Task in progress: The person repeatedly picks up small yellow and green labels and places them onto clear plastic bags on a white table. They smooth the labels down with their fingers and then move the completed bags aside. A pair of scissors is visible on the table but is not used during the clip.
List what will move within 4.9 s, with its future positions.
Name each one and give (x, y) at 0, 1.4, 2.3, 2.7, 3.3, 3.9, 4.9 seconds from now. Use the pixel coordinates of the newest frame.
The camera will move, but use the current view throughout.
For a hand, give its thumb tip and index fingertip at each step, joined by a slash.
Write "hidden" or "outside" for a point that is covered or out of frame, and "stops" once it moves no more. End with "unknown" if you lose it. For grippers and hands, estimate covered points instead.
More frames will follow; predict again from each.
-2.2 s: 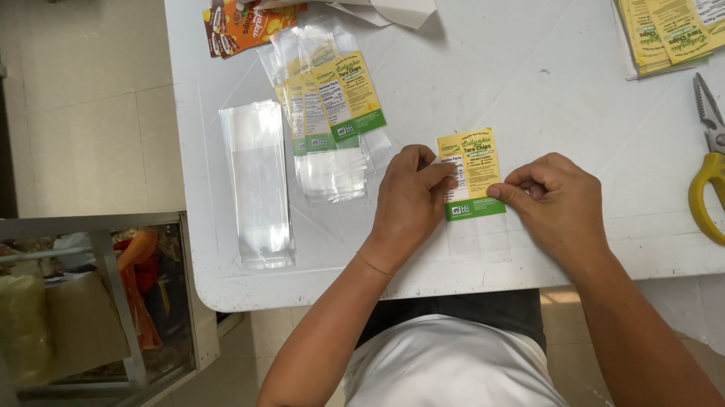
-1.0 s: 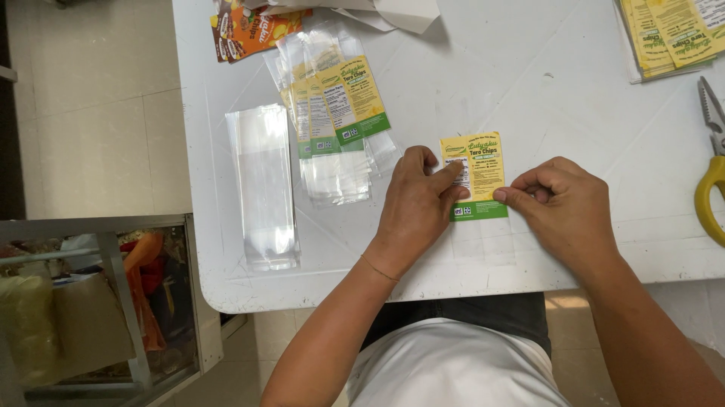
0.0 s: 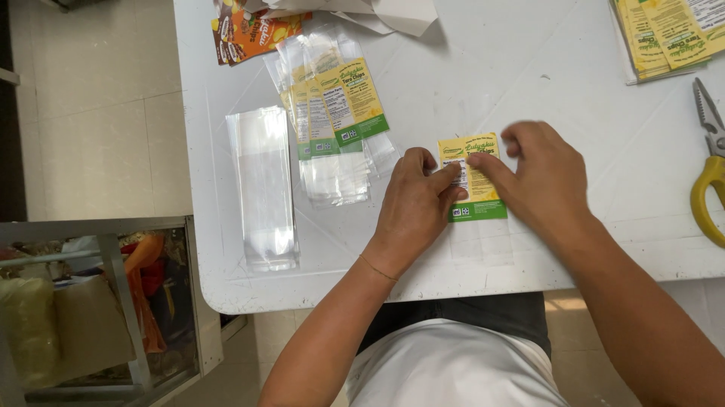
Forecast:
clear plastic bag with yellow and green label: (472, 177) (481, 180) (475, 195) (479, 202) (476, 212) stops
white label backing paper: hidden (460, 209) (306, 57) hidden hidden hidden hidden
thin rubber band: (378, 270) (378, 270) hidden hidden (384, 275) (575, 184) outside
yellow and green label: (689, 28) (689, 28) (689, 28) (689, 28) (689, 28) (689, 28) (686, 9)
left hand: (462, 187)/(457, 166) (440, 204)/(420, 160) (277, 87)/(248, 86) (356, 70)/(344, 69) (409, 159)/(393, 153) (462, 321)/(490, 307) (467, 305)/(466, 261)
right hand: (476, 159)/(506, 141) (481, 160)/(480, 145) (450, 234)/(459, 200) (448, 239)/(453, 209) (396, 335)/(397, 314) (578, 200)/(579, 199) (658, 55)/(697, 58)

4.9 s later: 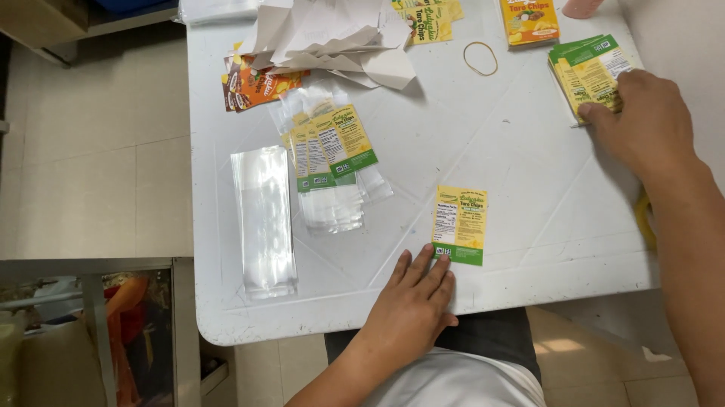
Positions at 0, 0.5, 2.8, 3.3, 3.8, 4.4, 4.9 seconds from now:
clear plastic bag with yellow and green label: (460, 226) (451, 227) (314, 157) (320, 156) stops
yellow and green label: (604, 68) (621, 59) hidden hidden (591, 117) (498, 210) (465, 259)
clear plastic bag with white patch: (264, 223) (264, 223) (264, 223) (263, 216) (390, 221) (449, 221) (449, 215)
left hand: (455, 317)/(452, 275) (463, 307)/(448, 278) (329, 219)/(335, 202) (265, 228)/(210, 211) (374, 229)/(372, 214) (444, 230)/(437, 220) (440, 252)/(443, 245)
right hand: (589, 101)/(619, 103) (621, 78)/(651, 53) unknown

